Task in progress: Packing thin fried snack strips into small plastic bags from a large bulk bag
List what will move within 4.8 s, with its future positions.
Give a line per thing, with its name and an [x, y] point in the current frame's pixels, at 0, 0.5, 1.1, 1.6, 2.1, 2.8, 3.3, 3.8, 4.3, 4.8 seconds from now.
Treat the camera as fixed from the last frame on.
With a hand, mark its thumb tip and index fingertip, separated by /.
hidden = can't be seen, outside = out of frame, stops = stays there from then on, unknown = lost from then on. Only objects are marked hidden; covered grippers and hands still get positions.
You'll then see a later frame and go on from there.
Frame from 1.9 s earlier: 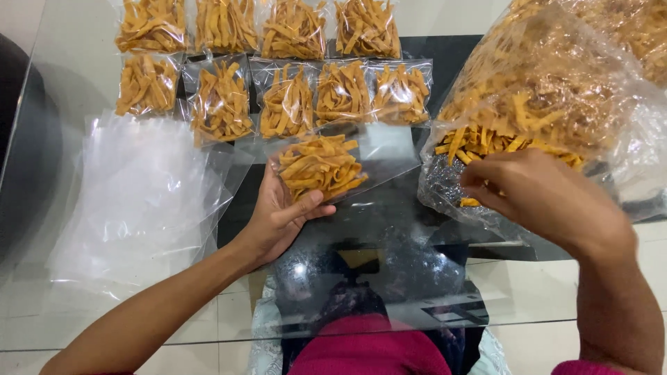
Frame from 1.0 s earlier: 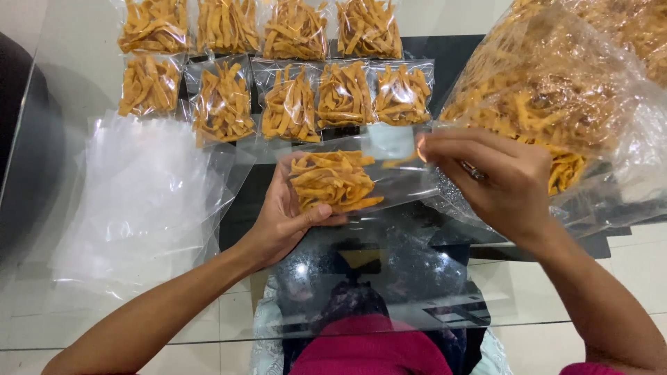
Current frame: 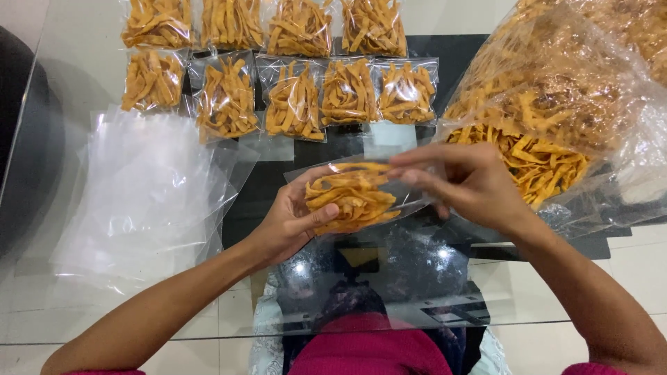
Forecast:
small clear bag of snack strips: [352, 197] [335, 175] [340, 180] [340, 183] [343, 184] [351, 192] [355, 199] [353, 195] [389, 175] [360, 195]
left hand: [338, 208]/[344, 165] [318, 192]/[325, 157] [319, 193]/[327, 162] [320, 194]/[328, 162] [323, 196]/[332, 161] [332, 204]/[340, 168] [339, 214]/[348, 173] [337, 211]/[348, 178] [326, 199]/[320, 141] [352, 231]/[349, 171]
right hand: [404, 177]/[397, 160] [470, 159]/[471, 165] [486, 148]/[496, 160] [458, 146]/[472, 147] [496, 146]/[488, 136] [423, 169]/[433, 153] [408, 212]/[375, 176] [414, 187]/[382, 169] [411, 140]/[411, 137] [394, 172]/[385, 170]

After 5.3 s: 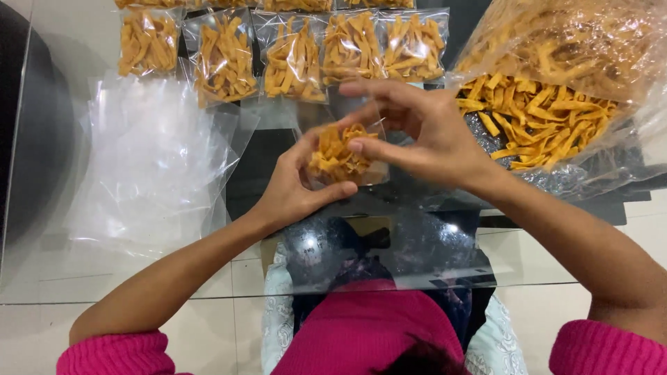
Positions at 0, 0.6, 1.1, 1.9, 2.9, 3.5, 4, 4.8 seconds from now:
small clear bag of snack strips: [344, 149] [336, 128] [344, 137] [355, 162] [360, 177] [362, 179] [356, 155] [344, 168]
left hand: [353, 186]/[353, 142] [318, 165]/[320, 101] [333, 166]/[329, 108] [345, 168]/[351, 146] [350, 180]/[357, 154] [349, 181]/[357, 160] [341, 163]/[347, 136] [331, 150]/[335, 139]
right hand: [352, 155]/[343, 82] [362, 100]/[363, 92] [360, 99]/[354, 95] [382, 95]/[365, 126] [361, 155]/[348, 165] [355, 140]/[340, 172] [373, 116]/[376, 60] [354, 147]/[350, 135]

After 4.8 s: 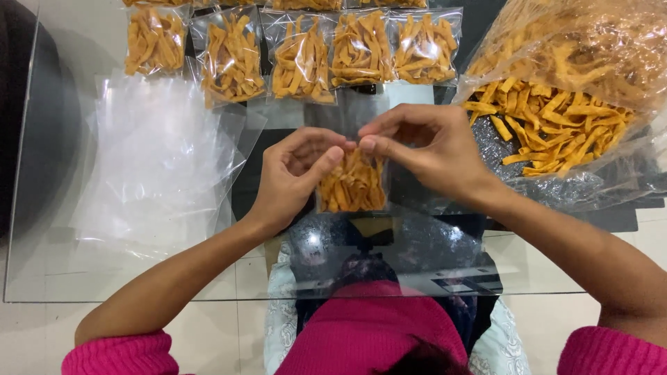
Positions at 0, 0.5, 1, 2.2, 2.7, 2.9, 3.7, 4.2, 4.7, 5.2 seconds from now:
small clear bag of snack strips: [352, 173] [351, 175] [352, 162] [359, 151] [358, 143] [360, 155] [382, 136] [397, 123] [403, 121] [403, 121]
left hand: [339, 155]/[343, 143] [323, 144]/[302, 136] [333, 150]/[336, 128] [335, 144]/[330, 120] [341, 152]/[335, 125] [343, 156]/[339, 134] [328, 146]/[319, 124] [175, 87]/[155, 74] [162, 113]/[162, 120] [155, 55]/[140, 47]
right hand: [362, 152]/[359, 139] [373, 135]/[410, 114] [376, 138]/[376, 120] [367, 170]/[375, 107] [370, 158]/[395, 74] [368, 161]/[381, 90] [385, 137]/[390, 101] [368, 171]/[361, 122] [385, 201]/[373, 164] [388, 198]/[378, 168]

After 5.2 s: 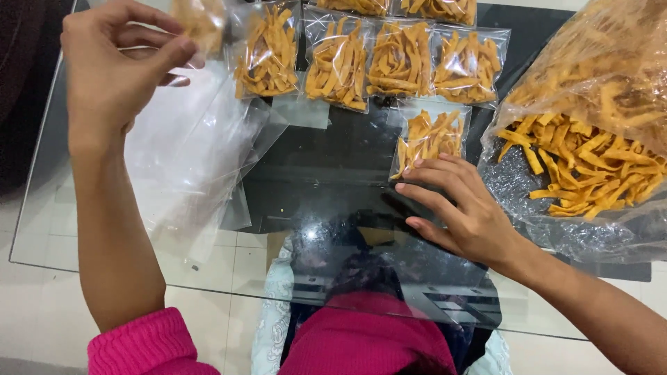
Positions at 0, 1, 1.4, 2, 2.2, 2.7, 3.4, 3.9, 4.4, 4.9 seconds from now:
empty small clear plastic bag: hidden [198, 124] [263, 70] [322, 153] [336, 188] [347, 219] [373, 234] [376, 193] [374, 180] [380, 165]
left hand: [195, 43]/[182, 33] [189, 122]/[202, 118] [270, 63]/[255, 70] [320, 109]/[298, 70] [342, 145]/[343, 113] [368, 188]/[362, 174] [382, 196]/[379, 164] [390, 228]/[409, 152] [399, 232]/[404, 155] [376, 179]/[377, 146]
right hand: [407, 220]/[402, 188] [407, 219]/[404, 191] [406, 220]/[402, 191] [408, 221]/[403, 194] [416, 218]/[415, 187] [411, 210]/[410, 190] [428, 196]/[427, 187] [413, 204]/[401, 189] [428, 205]/[400, 191] [491, 182]/[487, 157]

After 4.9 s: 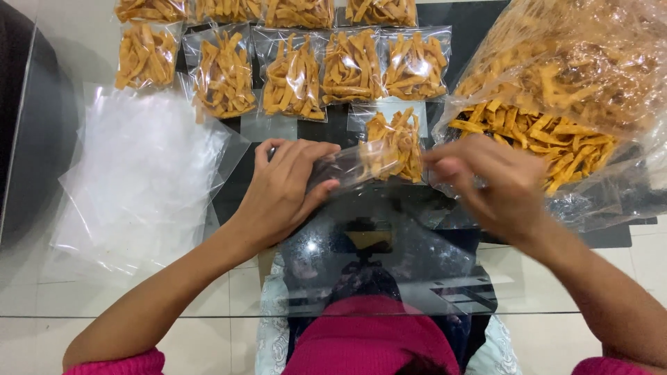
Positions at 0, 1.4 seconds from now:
right hand: [441, 170]/[436, 148] [477, 133]/[491, 117]

